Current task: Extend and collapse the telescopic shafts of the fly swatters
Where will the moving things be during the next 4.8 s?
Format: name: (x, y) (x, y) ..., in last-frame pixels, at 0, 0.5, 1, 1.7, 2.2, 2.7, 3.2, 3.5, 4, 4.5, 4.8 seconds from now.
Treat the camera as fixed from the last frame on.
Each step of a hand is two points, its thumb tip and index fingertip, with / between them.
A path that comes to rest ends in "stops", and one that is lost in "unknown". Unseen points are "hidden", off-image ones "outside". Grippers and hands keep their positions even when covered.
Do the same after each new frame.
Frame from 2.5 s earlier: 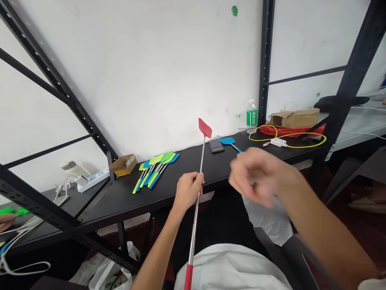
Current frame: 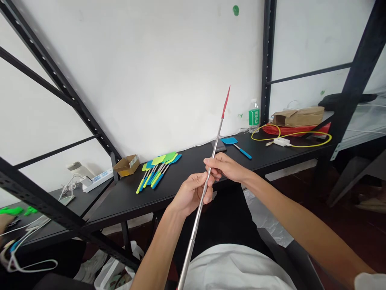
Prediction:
red telescopic fly swatter: (210, 171) (212, 169) (216, 166) stops
left hand: (209, 172)/(209, 186) (217, 178)/(211, 190) (201, 177)/(201, 180) (198, 172)/(199, 174) (194, 173)/(200, 176) (201, 175)/(200, 173) (195, 173)/(197, 177) (200, 173)/(199, 171) (193, 171)/(197, 173) (193, 171)/(195, 175) (200, 174)/(196, 168)
right hand: (203, 160)/(217, 176) (203, 163)/(215, 180) (202, 167)/(215, 183) stops

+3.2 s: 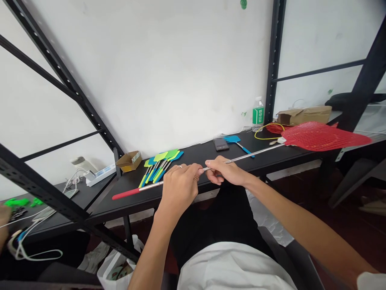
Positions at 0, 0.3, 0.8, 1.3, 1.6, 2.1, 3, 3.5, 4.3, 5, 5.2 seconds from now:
red telescopic fly swatter: (220, 164) (220, 163) (220, 163) (219, 163) (219, 163) (219, 163) (217, 162) (218, 161) (226, 156) (232, 154) (234, 155)
left hand: (199, 170)/(201, 174) (203, 171)/(202, 168) (196, 168)/(200, 170) (196, 168)/(198, 172) (203, 172)/(200, 165) (202, 172)/(200, 163) (195, 169)/(197, 170) (194, 168)/(194, 169) (197, 168)/(194, 164) (190, 167)/(190, 166) (190, 167)/(192, 169)
right hand: (204, 163)/(216, 184) (206, 158)/(219, 181) (206, 161)/(218, 183) (206, 160)/(219, 183) (206, 160)/(218, 182) (207, 158)/(218, 181) (210, 156)/(222, 181) (211, 155)/(224, 179) (216, 150)/(228, 175) (219, 147)/(231, 174) (223, 147)/(233, 174)

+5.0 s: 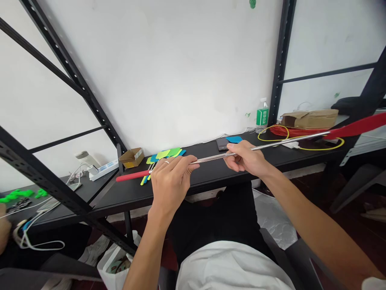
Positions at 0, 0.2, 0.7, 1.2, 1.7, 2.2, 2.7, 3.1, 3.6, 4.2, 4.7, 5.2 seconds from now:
red telescopic fly swatter: (238, 152) (241, 153) (237, 150) (237, 149) (240, 150) (241, 147) (238, 147) (233, 148) stops
left hand: (196, 163)/(195, 163) (196, 164)/(197, 166) (187, 162)/(188, 161) (185, 161)/(182, 160) (184, 161)/(184, 162) (183, 162)/(179, 158) (174, 161)/(173, 157) (161, 157)/(164, 160) (162, 158)/(165, 158) (164, 158)/(165, 158) stops
right hand: (225, 145)/(237, 172) (229, 145)/(238, 172) (230, 142)/(238, 169) (230, 140)/(240, 163) (229, 146)/(239, 167) (231, 142)/(242, 163) (230, 140)/(239, 163) (229, 140)/(237, 164) (229, 139)/(238, 163) (231, 137)/(240, 162) stops

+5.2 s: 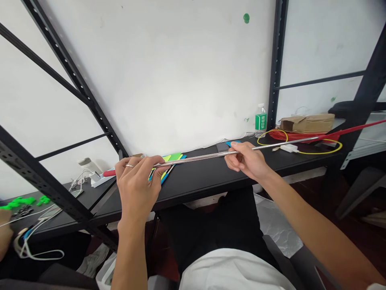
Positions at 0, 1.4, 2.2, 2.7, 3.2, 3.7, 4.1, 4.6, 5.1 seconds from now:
left hand: (166, 165)/(163, 163) (163, 164)/(164, 167) (166, 165)/(165, 163) (163, 166)/(163, 167) (154, 163)/(157, 168) (159, 164)/(158, 166) (164, 165)/(160, 162) (163, 166)/(160, 164) (157, 164)/(157, 167)
right hand: (229, 143)/(238, 167) (229, 143)/(238, 166) (227, 143)/(237, 165) (231, 141)/(238, 164) (230, 141)/(239, 165) (234, 139)/(244, 160) stops

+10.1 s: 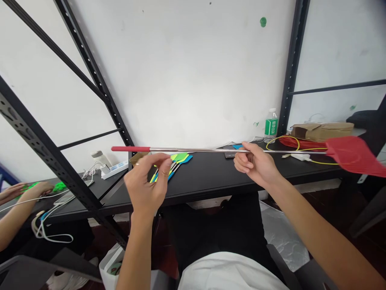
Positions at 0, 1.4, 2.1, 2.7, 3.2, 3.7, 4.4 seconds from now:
red telescopic fly swatter: (239, 151) (226, 162) (236, 167) (244, 174) (238, 176) (236, 180) (242, 183)
left hand: (171, 162)/(172, 160) (174, 164)/(175, 161) (194, 173)/(200, 167) (188, 165)/(194, 183) (191, 173)/(193, 192) (199, 181)/(198, 196) (181, 161)/(175, 195)
right hand: (241, 141)/(249, 161) (233, 152)/(238, 179) (236, 156)/(238, 186) (228, 166)/(245, 192) (232, 170)/(242, 194) (230, 172)/(241, 204) (228, 181)/(226, 199)

